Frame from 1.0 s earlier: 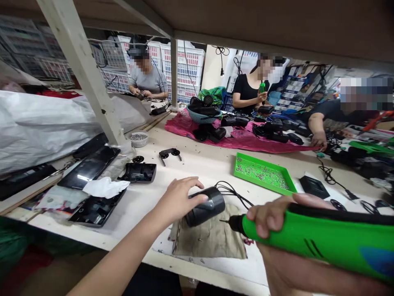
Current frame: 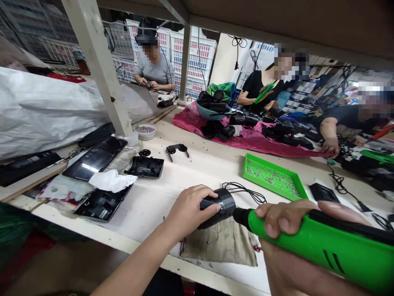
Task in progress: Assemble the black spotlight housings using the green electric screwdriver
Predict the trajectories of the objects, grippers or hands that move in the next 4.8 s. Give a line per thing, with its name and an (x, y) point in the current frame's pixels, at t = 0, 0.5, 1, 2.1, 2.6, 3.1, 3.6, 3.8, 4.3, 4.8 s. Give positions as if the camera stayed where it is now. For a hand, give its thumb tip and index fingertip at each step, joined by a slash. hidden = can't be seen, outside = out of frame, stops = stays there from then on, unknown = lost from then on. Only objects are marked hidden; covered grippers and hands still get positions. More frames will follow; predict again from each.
green electric screwdriver: hidden (316, 241) hidden (345, 187) (273, 132) stops
black spotlight housing with power cord: (215, 207) (216, 207) (217, 208) (219, 202) (214, 209) (222, 196) (214, 204) (214, 206) (217, 204) (218, 205)
black U-shaped bracket: hidden hidden hidden (204, 196) (191, 183) (176, 181) (163, 180) stops
left hand: (218, 206)/(219, 199) (218, 205)/(219, 199) (220, 209)/(221, 201) (214, 201)/(216, 197) (197, 182)/(198, 183) (182, 177)/(177, 160) (208, 198)/(198, 177) (208, 200)/(199, 179) (209, 203)/(200, 181) (207, 200)/(199, 181)

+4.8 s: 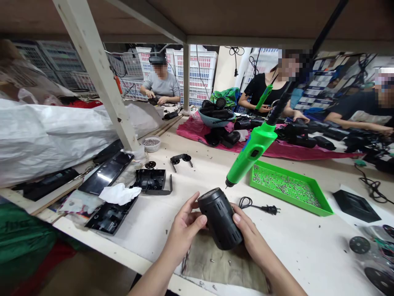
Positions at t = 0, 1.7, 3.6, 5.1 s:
green electric screwdriver: (251, 155) (272, 141) (321, 234) (268, 210)
black spotlight housing with power cord: (220, 219) (209, 219) (207, 224) (202, 224)
left hand: (207, 214)/(200, 192) (206, 211)/(205, 203) (215, 224)/(204, 198) (211, 223)/(201, 197)
right hand: (232, 213)/(222, 205) (253, 144)/(278, 126) unknown

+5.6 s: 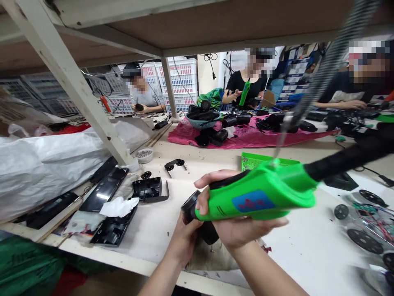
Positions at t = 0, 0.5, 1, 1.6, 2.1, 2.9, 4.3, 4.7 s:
green electric screwdriver: (255, 196) (231, 191) (338, 213) (305, 183) (324, 187) (310, 208) (243, 212) (233, 210)
black spotlight housing with power cord: (198, 217) (195, 218) (199, 219) (219, 213) (218, 212) (195, 236) stops
left hand: (203, 216)/(197, 201) (202, 212)/(194, 194) (189, 212)/(184, 202) (212, 225)/(204, 207) (237, 207)/(232, 185) (189, 231)/(184, 212) (195, 245)/(189, 225) (196, 249)/(190, 228)
right hand: (302, 228)/(213, 182) (263, 225)/(197, 186) unknown

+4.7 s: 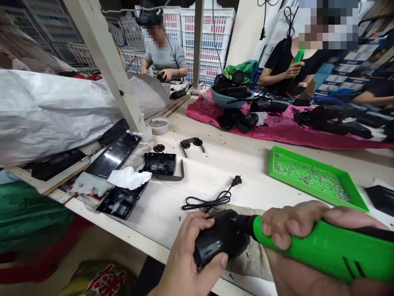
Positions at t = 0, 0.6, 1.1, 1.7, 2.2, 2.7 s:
green electric screwdriver: (323, 245) (373, 282) hidden hidden hidden (338, 153)
black spotlight housing with power cord: (220, 238) (219, 241) (220, 246) (221, 244) (228, 229) (251, 214)
left hand: (217, 252)/(212, 227) (217, 253)/(212, 230) (215, 254)/(207, 232) (217, 255)/(210, 233) (226, 241)/(219, 220) (265, 272)/(259, 239)
right hand: outside/(341, 227) (349, 287)/(312, 218) unknown

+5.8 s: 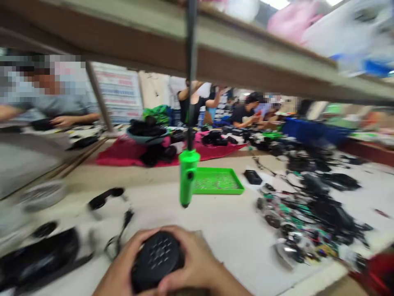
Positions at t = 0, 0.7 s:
left hand: (166, 276)/(158, 235) outside/(158, 239)

